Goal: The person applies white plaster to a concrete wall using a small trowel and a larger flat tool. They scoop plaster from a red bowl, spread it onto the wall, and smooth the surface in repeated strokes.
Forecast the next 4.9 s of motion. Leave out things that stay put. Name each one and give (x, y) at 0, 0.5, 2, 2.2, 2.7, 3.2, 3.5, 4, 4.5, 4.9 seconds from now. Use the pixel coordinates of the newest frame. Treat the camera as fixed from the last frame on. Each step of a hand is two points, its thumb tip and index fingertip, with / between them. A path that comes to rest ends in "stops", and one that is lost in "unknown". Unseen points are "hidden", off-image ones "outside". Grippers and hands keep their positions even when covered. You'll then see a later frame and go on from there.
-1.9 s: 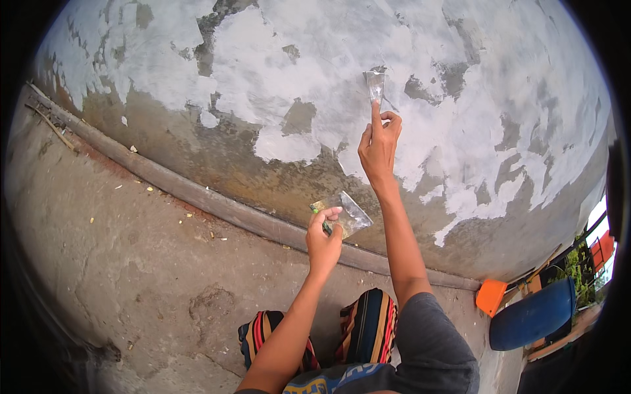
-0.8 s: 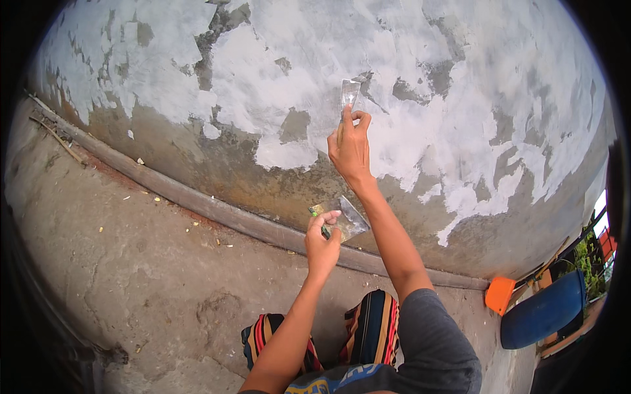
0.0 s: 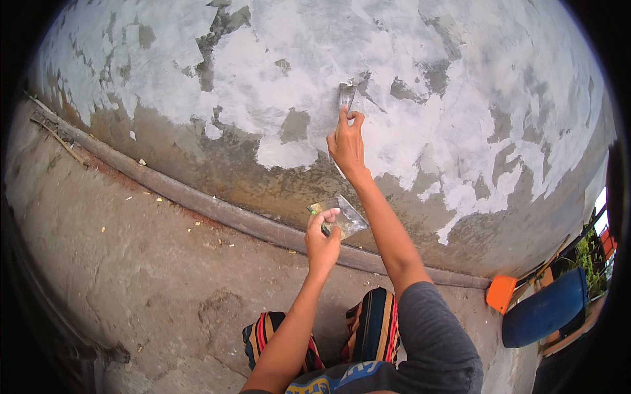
narrow putty knife: (346, 103) (352, 109) (364, 103) (361, 98) (357, 93) (340, 149) (346, 200) (396, 239) (421, 269) (409, 282)
wide flat metal scraper: (340, 218) (340, 217) (346, 220) (344, 220) (319, 208) (304, 204) (325, 205) (347, 214) (374, 230) (391, 266)
left hand: (334, 229)/(335, 212) (335, 229)/(336, 212) (340, 231)/(341, 214) (338, 231)/(339, 214) (319, 225)/(316, 204) (295, 221)/(295, 203) (307, 205)/(294, 196) (336, 212)/(328, 205) (365, 224)/(358, 218) (387, 258)/(382, 256)
right hand: (336, 133)/(346, 106) (348, 141)/(352, 110) (370, 133)/(363, 108) (362, 132)/(360, 103) (343, 127)/(354, 99) (347, 182)/(343, 152) (362, 213)/(353, 196) (409, 250)/(404, 234) (427, 280)/(426, 275) (416, 283)/(414, 295)

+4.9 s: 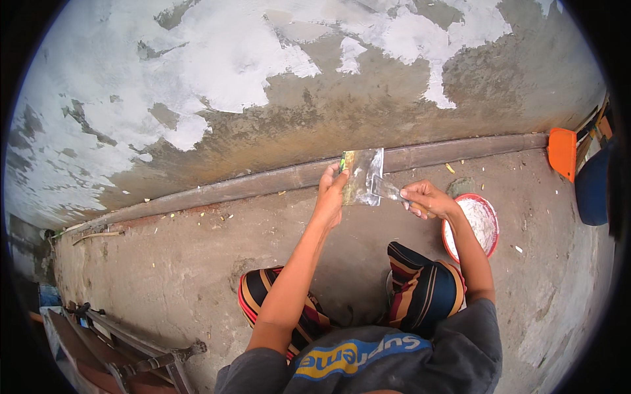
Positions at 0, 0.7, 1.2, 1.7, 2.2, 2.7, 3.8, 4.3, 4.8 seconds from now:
narrow putty knife: (392, 192) (423, 214) (416, 220) (413, 218) (406, 211) (409, 223) (403, 219) (399, 217) (408, 208)
wide flat metal scraper: (362, 176) (372, 190) (379, 198) (378, 200) (379, 222) (373, 205) (372, 211) (371, 212) (377, 210)
left hand: (347, 170)/(347, 166) (373, 199)/(367, 188) (378, 206)/(375, 198) (378, 209)/(374, 202) (381, 228)/(378, 221) (373, 213)/(370, 207) (373, 221)/(370, 214) (371, 219)/(368, 225) (376, 215)/(374, 210)
right hand: (402, 192)/(408, 208) (429, 227)/(427, 212) (419, 230)/(418, 214) (417, 231)/(416, 214) (412, 224)/(412, 206) (413, 233)/(413, 218) (408, 230)/(409, 215) (406, 229)/(403, 216) (413, 219)/(416, 205)

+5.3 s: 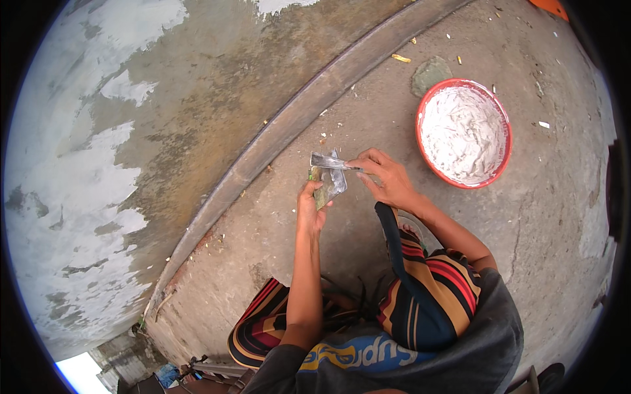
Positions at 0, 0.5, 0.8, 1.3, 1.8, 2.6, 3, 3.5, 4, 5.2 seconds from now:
narrow putty knife: (336, 164) (346, 155) (354, 190) (360, 174) (325, 158) (341, 179) (350, 182) (359, 171) (340, 181) (351, 124)
wide flat metal scraper: (327, 180) (320, 181) (302, 170) (309, 175) (327, 175) (322, 182) (314, 179) (281, 188) (298, 174) (341, 187)
left hand: (319, 182)/(321, 175) (311, 180)/(314, 178) (294, 177)/(298, 171) (302, 181)/(305, 180) (316, 177)/(319, 174) (308, 180)/(313, 179) (301, 177)/(306, 172) (270, 182)/(255, 172) (303, 178)/(278, 167) (328, 194)/(316, 175)
right hand: (362, 176)/(349, 163) (368, 172)/(360, 161) (376, 195)/(366, 187) (376, 192)/(369, 182) (346, 171)/(337, 156) (357, 184)/(361, 200) (365, 186)/(366, 200) (375, 187)/(364, 167) (369, 203)/(346, 187) (372, 147)/(361, 125)

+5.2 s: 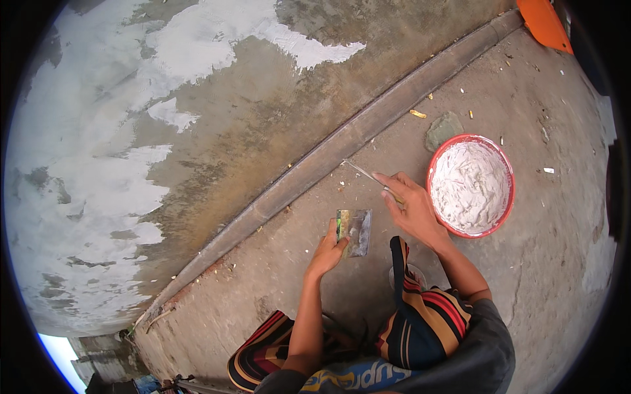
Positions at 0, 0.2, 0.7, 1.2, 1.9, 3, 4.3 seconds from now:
narrow putty knife: (369, 176) (376, 208) (335, 232) (325, 231) (331, 212) (498, 206) (495, 173)
wide flat metal scraper: (354, 232) (319, 230) (367, 215) (342, 210) (355, 187) (401, 192) (434, 177)
red bowl of plaster: (470, 186) (470, 186) (470, 186) (470, 186) (470, 186) (470, 189) (491, 179)
left hand: (341, 238)/(333, 220) (315, 229)/(300, 208) (353, 224)/(364, 217) (335, 219)/(337, 202) (357, 213)/(353, 178) (404, 179)/(410, 190) (445, 157)/(457, 157)
right hand: (385, 198)/(377, 178) (388, 212)/(382, 203) (354, 246)/(357, 233) (354, 243)/(352, 247) (365, 229)/(353, 238) (506, 214)/(510, 213) (496, 179)/(499, 180)

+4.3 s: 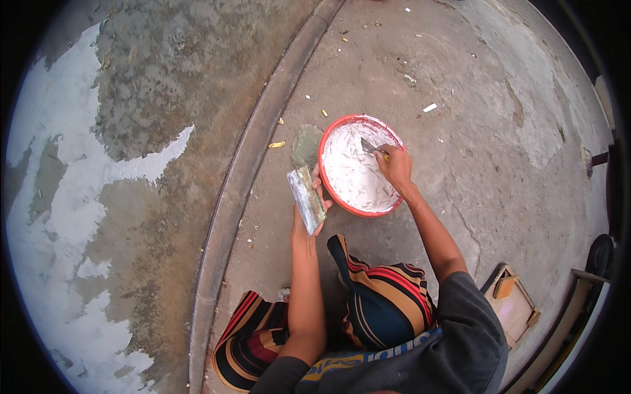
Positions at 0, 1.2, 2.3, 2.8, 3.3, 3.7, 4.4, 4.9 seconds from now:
narrow putty knife: (373, 149) (394, 173) (430, 142) (417, 184) (429, 162) (431, 164) (416, 167) (409, 158)
wide flat metal scraper: (307, 200) (297, 208) (345, 174) (201, 200) hidden hidden hidden (78, 334)
red bowl of plaster: (362, 165) (355, 171) (400, 145) (396, 146) (402, 135) stops
left hand: (304, 179)/(320, 167) (293, 190)/(308, 185) (345, 162)/(358, 160) (191, 175)/(211, 184) unknown
right hand: (377, 154)/(381, 152) (410, 179)/(413, 173) (443, 152)/(442, 145) (425, 186)/(422, 187) (435, 165)/(433, 173) (433, 167)/(431, 175) (422, 173)/(419, 182) (417, 167)/(411, 173)

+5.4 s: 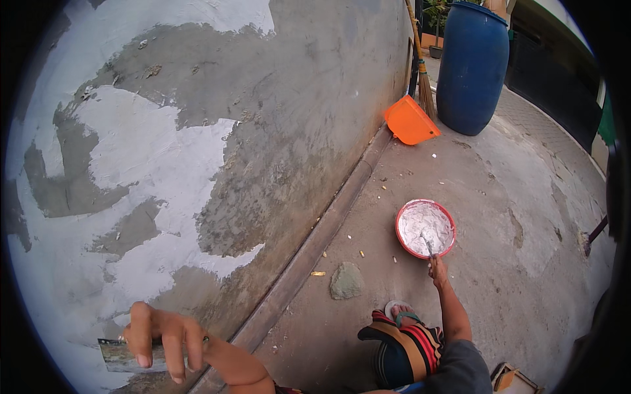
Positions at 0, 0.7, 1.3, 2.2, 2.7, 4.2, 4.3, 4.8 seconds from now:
narrow putty knife: (429, 247) (430, 251) (432, 239) (417, 139) (340, 39) (332, 44) (332, 51) (343, 35)
wide flat metal scraper: (138, 356) (305, 245) (331, 241) (353, 246) (365, 238) stops
left hand: (133, 341)/(149, 347) (304, 233)/(312, 241) (326, 234)/(332, 238) (348, 242)/(350, 242) (358, 235)/(360, 234) stops
right hand: (435, 255)/(431, 260) (434, 255)/(434, 262) (438, 247)/(437, 253) (424, 153)/(419, 150) (336, 62)/(342, 46) (326, 66)/(331, 48) (325, 72)/(330, 54) (341, 53)/(344, 40)

